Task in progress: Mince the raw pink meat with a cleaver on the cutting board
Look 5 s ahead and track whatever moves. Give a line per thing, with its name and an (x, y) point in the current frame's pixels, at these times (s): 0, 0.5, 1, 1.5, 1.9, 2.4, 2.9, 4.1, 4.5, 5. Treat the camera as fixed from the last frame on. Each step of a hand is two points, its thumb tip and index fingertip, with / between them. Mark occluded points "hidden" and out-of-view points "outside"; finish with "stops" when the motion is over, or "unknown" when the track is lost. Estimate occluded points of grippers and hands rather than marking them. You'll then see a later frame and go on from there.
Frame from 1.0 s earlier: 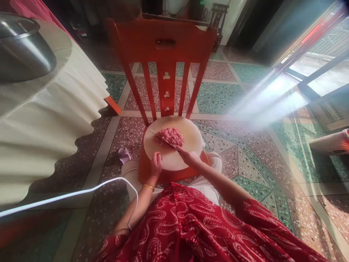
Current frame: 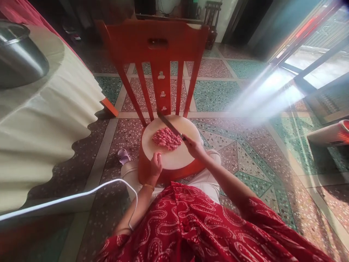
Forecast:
steel cleaver with black handle: (172, 128) (182, 123) (175, 127) (167, 132) (168, 134) (165, 129) (160, 111) (150, 128) (150, 126) (166, 129)
right hand: (185, 143)/(183, 136) (196, 142)/(194, 136) unknown

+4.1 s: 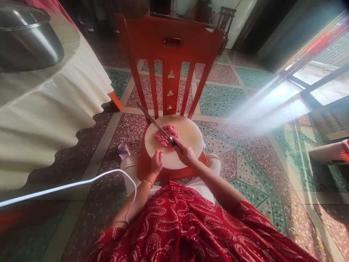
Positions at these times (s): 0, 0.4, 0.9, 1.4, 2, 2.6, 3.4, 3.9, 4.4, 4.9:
steel cleaver with black handle: (156, 124) (156, 123) (171, 128) (176, 133) (179, 113) (191, 125) (175, 143) (175, 119) (172, 135) (168, 124)
right hand: (176, 148)/(173, 139) (177, 148)/(174, 139) (183, 144)/(181, 138) (187, 143)/(185, 140) (190, 138)/(188, 133) (202, 134)/(202, 138) (195, 156)/(190, 150) (186, 146)/(185, 136) (184, 150)/(180, 142) (183, 147)/(180, 137)

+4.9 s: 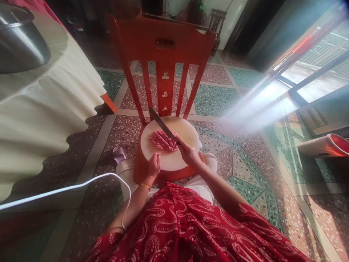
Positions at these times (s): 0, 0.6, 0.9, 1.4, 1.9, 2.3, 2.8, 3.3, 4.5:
steel cleaver with black handle: (163, 126) (166, 143) (173, 124) (175, 142) (177, 140) (175, 141) (176, 137) (173, 147) hidden
left hand: (159, 157)/(161, 156) (159, 157)/(160, 156) (159, 157)/(161, 156) (143, 142)/(144, 140) (166, 141)/(167, 138) (158, 143)/(161, 142) (161, 143)/(164, 138) (152, 158)/(155, 156) (159, 157)/(161, 156)
right hand: (179, 148)/(176, 139) (179, 155)/(176, 147) (186, 150)/(184, 141) (188, 155)/(185, 147) (188, 152)/(186, 145) (186, 153)/(183, 146) (190, 157)/(187, 149) (194, 164)/(190, 155) unknown

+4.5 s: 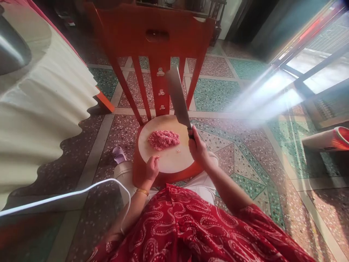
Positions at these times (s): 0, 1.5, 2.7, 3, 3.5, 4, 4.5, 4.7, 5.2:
steel cleaver with black handle: hidden (166, 124) (155, 128) (159, 140) (148, 140) (161, 147) (166, 143) (176, 123) (176, 140)

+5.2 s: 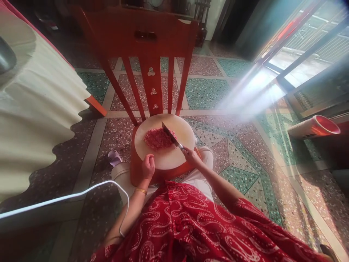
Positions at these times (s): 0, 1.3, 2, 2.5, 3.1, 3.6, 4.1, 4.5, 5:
steel cleaver with black handle: (171, 136) (174, 125) (177, 129) (174, 119) (174, 136) (170, 124) (168, 126) (167, 127) (170, 137)

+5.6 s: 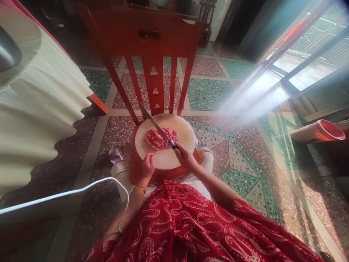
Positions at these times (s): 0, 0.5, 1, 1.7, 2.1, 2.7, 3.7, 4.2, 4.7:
steel cleaver with black handle: (157, 127) (164, 138) (163, 136) (162, 143) (163, 145) (150, 129) (167, 137) (171, 122) (171, 121)
right hand: (176, 152)/(173, 145) (177, 151)/(174, 148) (177, 152)/(175, 149) (174, 154)/(172, 154) (174, 155)/(171, 155) (170, 153)/(167, 149) (179, 151)/(176, 145) (182, 145)/(180, 137) (182, 148)/(181, 140)

